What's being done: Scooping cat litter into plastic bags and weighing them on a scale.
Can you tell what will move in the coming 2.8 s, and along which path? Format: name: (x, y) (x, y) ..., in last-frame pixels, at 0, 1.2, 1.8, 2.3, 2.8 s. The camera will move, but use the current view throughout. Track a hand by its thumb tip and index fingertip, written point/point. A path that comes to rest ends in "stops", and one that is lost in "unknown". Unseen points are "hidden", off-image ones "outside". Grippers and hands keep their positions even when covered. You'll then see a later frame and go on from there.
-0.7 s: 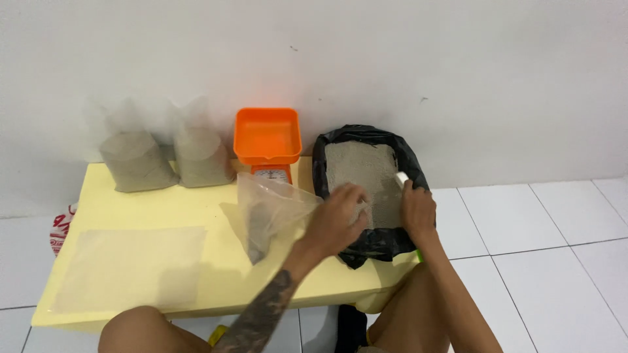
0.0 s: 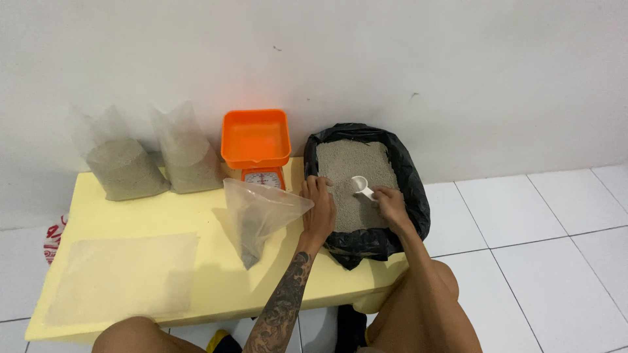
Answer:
white plastic scoop: (365, 189) (349, 173) (311, 176) (267, 179) (295, 168)
left hand: (328, 187)/(327, 189) (275, 189)/(266, 191) (269, 221)/(265, 177) (266, 222)/(256, 171) (269, 202)/(264, 174)
right hand: (375, 192)/(372, 188) (360, 181)/(356, 175) (326, 182)/(318, 175) (288, 199)/(279, 189) (316, 185)/(307, 177)

